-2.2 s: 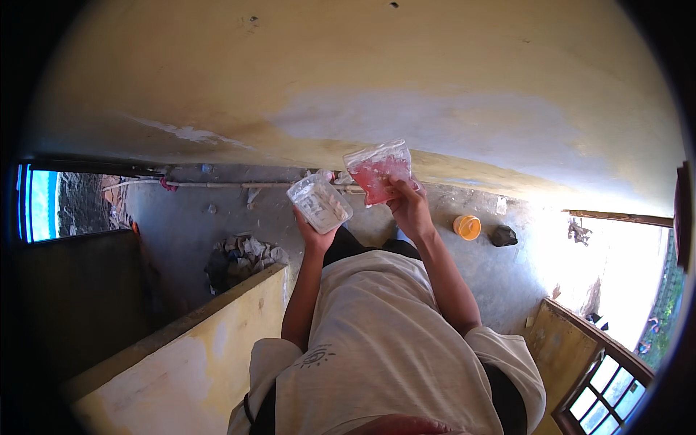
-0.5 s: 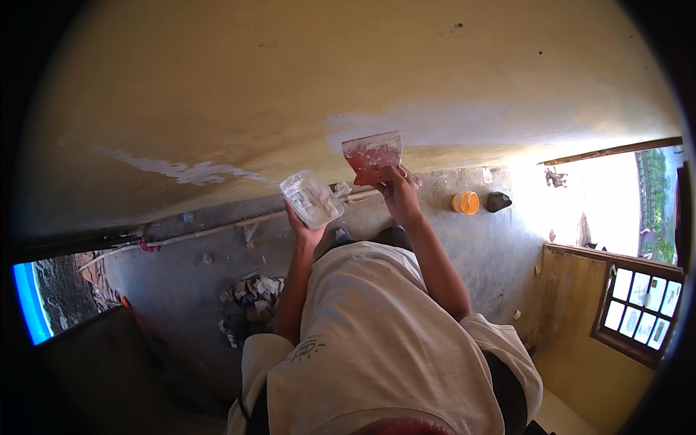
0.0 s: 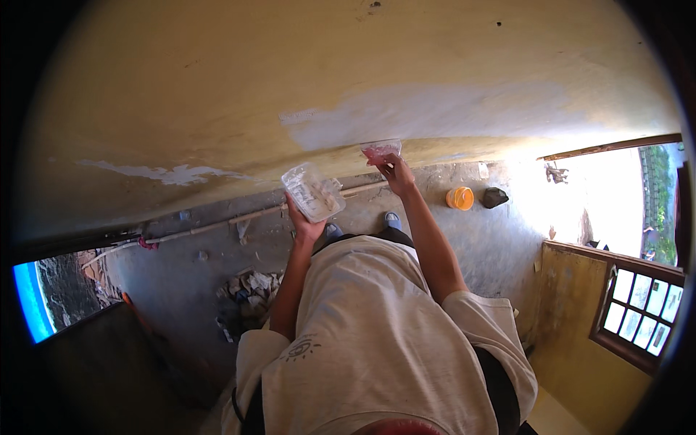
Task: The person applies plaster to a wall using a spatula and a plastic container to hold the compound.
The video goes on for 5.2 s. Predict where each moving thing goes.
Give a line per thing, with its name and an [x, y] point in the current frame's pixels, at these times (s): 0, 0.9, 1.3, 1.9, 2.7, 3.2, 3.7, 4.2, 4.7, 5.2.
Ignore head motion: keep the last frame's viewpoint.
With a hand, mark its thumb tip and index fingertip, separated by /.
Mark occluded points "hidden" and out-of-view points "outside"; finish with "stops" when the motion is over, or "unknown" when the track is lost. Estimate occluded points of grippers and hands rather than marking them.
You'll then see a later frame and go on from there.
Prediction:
red plastic spatula: [381, 151] [414, 166] [428, 141] [459, 156] [543, 115] [470, 128] [494, 149] [480, 120] [458, 150] [572, 95]
clear plastic container of plaster: [313, 192] [337, 203] [348, 208] [384, 199] [403, 192] [387, 213] [388, 204] [401, 192] [389, 204] [405, 185]
left hand: [286, 192]/[309, 179] [311, 203]/[330, 186] [326, 208]/[343, 192] [362, 199]/[379, 185] [383, 189]/[401, 180] [367, 208]/[383, 197] [370, 197]/[387, 190] [382, 185]/[398, 176] [369, 199]/[386, 188] [383, 179]/[402, 171]
right hand: [388, 157]/[379, 153] [421, 168]/[416, 167] [436, 144]/[432, 141] [469, 166]/[463, 162] [552, 131]/[548, 127] [475, 134]/[471, 131] [500, 156]/[499, 156] [487, 128]/[483, 127] [461, 152]/[458, 150] [586, 108]/[579, 103]

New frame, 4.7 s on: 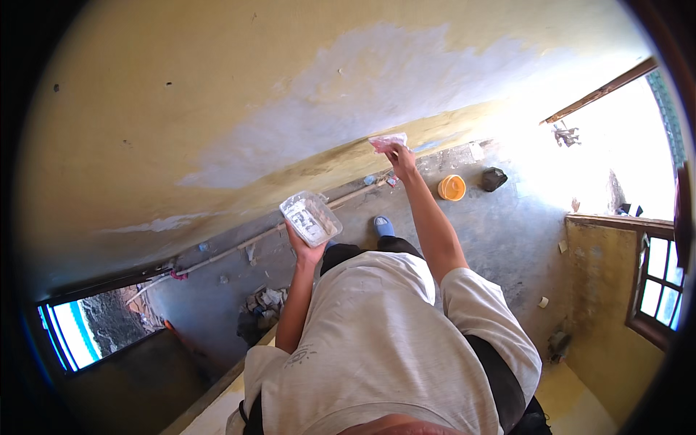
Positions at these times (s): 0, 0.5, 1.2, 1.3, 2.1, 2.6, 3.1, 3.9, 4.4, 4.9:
red plastic spatula: [388, 142] [366, 23] [372, 78] [368, 41] [361, 19] [371, 57] [396, 126] [409, 32] [371, 156] [352, 60]
clear plastic container of plaster: [311, 219] [325, 197] [316, 200] [319, 198] [320, 198] [320, 193] [321, 200] [327, 189] [296, 217] [298, 205]
left hand: [286, 218]/[307, 203] [297, 197]/[321, 183] [291, 204]/[312, 187] [292, 202]/[313, 186] [293, 200]/[316, 184] [294, 198]/[317, 181] [294, 204]/[315, 189] [300, 190]/[322, 176] [273, 220]/[291, 203] [273, 208]/[292, 193]
right hand: [391, 143]/[389, 142] [407, 22]/[388, 25] [394, 71]/[381, 77] [395, 35]/[380, 41] [408, 25]/[385, 28] [396, 52]/[382, 58] [409, 128]/[402, 128] [443, 45]/[425, 47] [380, 155]/[375, 155] [375, 78]/[362, 74]

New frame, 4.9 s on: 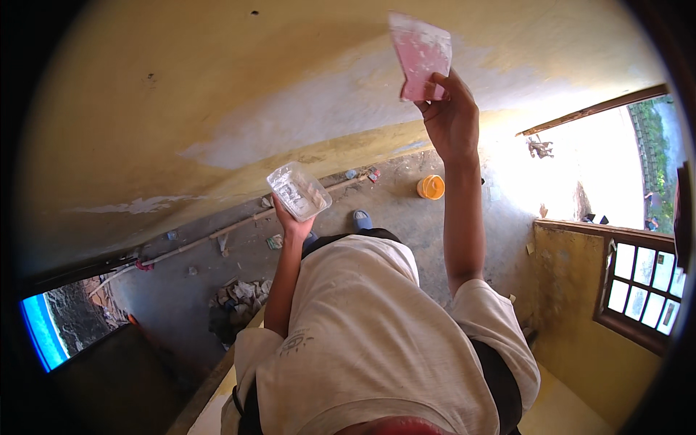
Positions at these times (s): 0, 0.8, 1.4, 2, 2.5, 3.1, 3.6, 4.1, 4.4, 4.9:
red plastic spatula: [421, 57] [290, 145] [302, 154] [291, 99] [332, 159] [310, 122] [277, 169] [191, 125] [236, 164] [213, 162]
clear plastic container of plaster: [299, 191] [247, 226] [253, 211] [257, 209] [259, 208] [258, 204] [229, 216] [230, 210] [224, 214] [217, 219]
left hand: [273, 193]/[293, 179] [225, 229]/[240, 211] [230, 216]/[250, 199] unknown
right hand: [439, 78]/[428, 71] [304, 143]/[303, 144] [319, 156]/[311, 158] [321, 102]/[312, 103] [343, 158]/[337, 160] [335, 132]/[327, 126] [283, 171]/[279, 170] [212, 121]/[201, 123] [249, 165]/[244, 160] [229, 158]/[212, 163]

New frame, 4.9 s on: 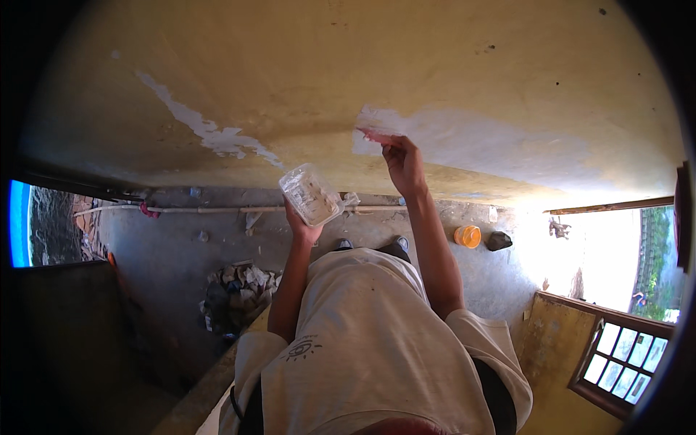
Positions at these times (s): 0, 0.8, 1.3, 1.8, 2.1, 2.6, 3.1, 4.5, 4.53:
red plastic spatula: [377, 136] [381, 151] [420, 100] [387, 162] [394, 154] [394, 152] [389, 162] [332, 160] [333, 155]
clear plastic container of plaster: [311, 195] [319, 202] [323, 202] [320, 205] [316, 207] [317, 207] [317, 206] [311, 212] [312, 212]
left hand: [287, 195]/[304, 181] [293, 199]/[311, 187] [297, 198]/[318, 186] [297, 201]/[316, 189] [294, 203]/[312, 191] [294, 202]/[312, 191] [295, 200]/[313, 190] [287, 211]/[304, 197] [288, 211]/[305, 196]
right hand: [396, 141]/[377, 136] [390, 156]/[387, 151] [438, 121]/[432, 110] [392, 171]/[388, 167] [400, 166]/[395, 161] [400, 163]/[395, 158] [400, 169]/[393, 164] [338, 168]/[328, 161] [337, 165]/[327, 158]

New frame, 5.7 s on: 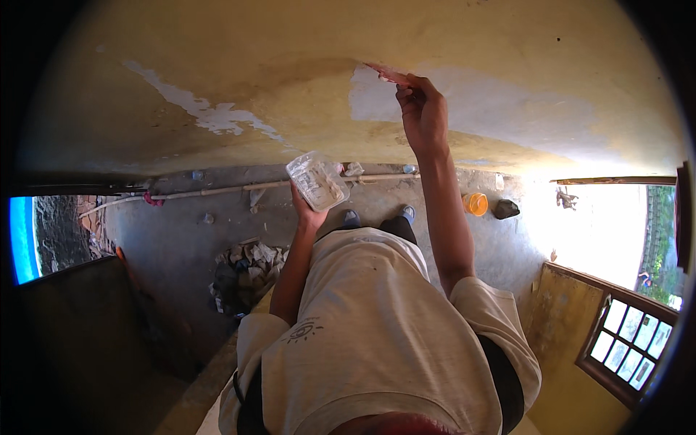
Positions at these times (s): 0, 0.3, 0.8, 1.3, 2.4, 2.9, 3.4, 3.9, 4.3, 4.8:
red plastic spatula: [389, 75] [388, 119] [376, 111] [393, 73] [394, 131] [408, 82] [358, 102] [390, 99] [374, 99] [379, 102]
right hand: [416, 77]/[411, 78] [404, 128]/[400, 126] [388, 111]/[384, 110] [415, 89]/[406, 84] [402, 133]/[399, 134] [427, 88]/[421, 85] [367, 105]/[356, 107] [414, 108]/[407, 105] [392, 99]/[377, 96] [397, 113]/[390, 107]

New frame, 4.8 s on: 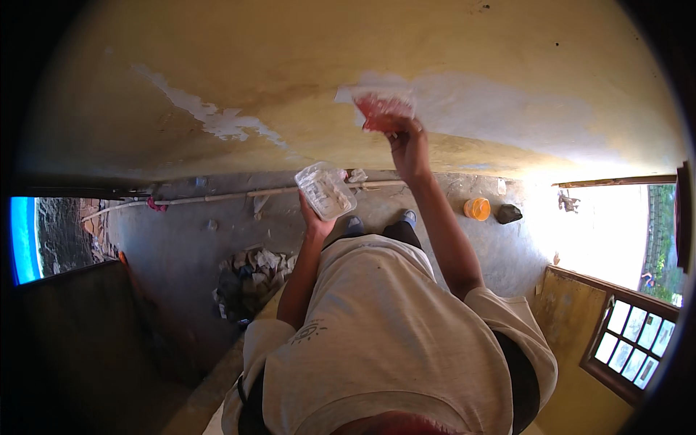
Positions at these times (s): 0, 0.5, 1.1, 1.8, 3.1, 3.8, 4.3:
red plastic spatula: [384, 108] [370, 92] [395, 134] [405, 130] [412, 126] [434, 146] [383, 159]
clear plastic container of plaster: [325, 191] [324, 192] [335, 184] [337, 181] [361, 183] [368, 200] [339, 198]
left hand: [302, 187]/[322, 173] [299, 190]/[317, 177] [309, 178]/[332, 168] [311, 177]/[335, 166] [337, 183]/[352, 168] [346, 208]/[355, 189] [337, 205]/[321, 189]
right hand: [402, 118]/[395, 113] [389, 90]/[381, 87] [407, 141]/[400, 136] [421, 139]/[415, 136] [424, 129]/[415, 126] [451, 152]/[443, 148] [398, 163]/[392, 162]

